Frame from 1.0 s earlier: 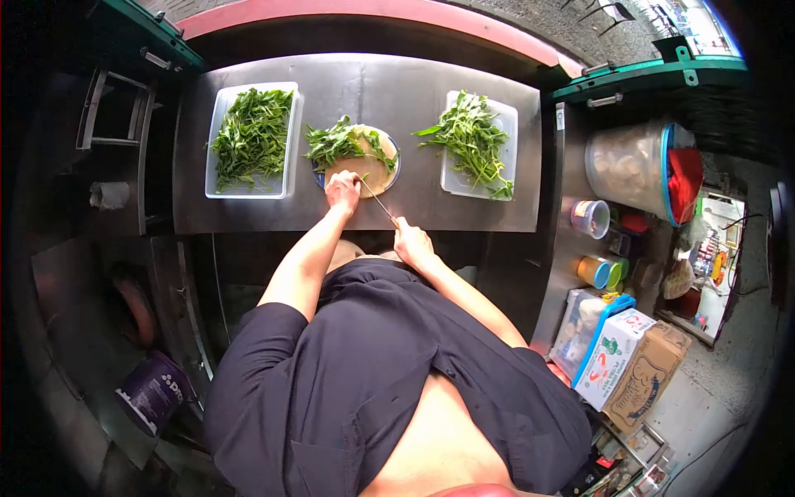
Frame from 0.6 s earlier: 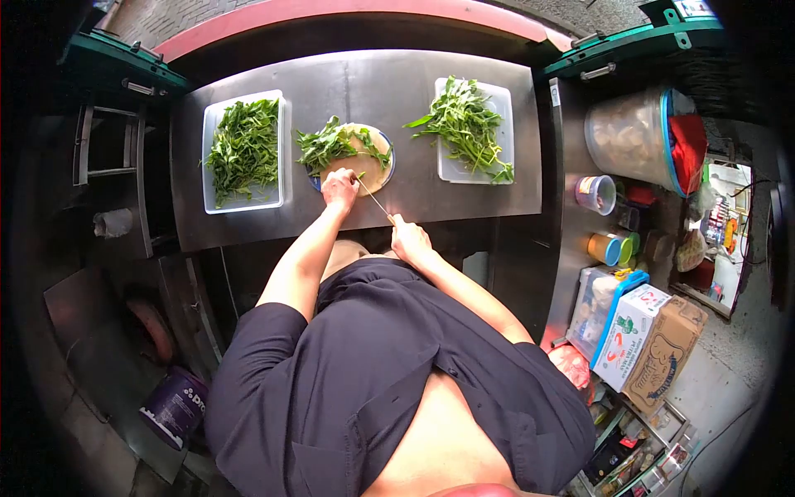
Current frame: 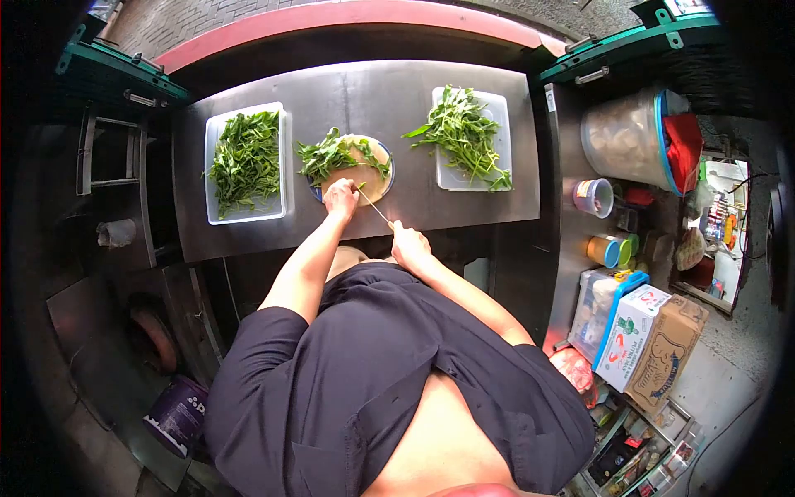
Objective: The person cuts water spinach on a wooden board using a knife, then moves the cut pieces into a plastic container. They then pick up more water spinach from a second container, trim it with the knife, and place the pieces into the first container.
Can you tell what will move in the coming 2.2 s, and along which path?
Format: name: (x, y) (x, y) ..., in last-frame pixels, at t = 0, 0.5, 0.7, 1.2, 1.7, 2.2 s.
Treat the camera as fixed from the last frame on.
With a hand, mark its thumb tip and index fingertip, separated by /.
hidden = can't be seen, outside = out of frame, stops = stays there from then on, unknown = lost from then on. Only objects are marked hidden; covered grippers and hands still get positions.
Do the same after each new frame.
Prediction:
right hand: (397, 235)/(399, 231) (404, 238)/(405, 233) (406, 241)/(407, 235) (405, 225)/(406, 215) (397, 235)/(396, 225) (393, 234)/(395, 228)

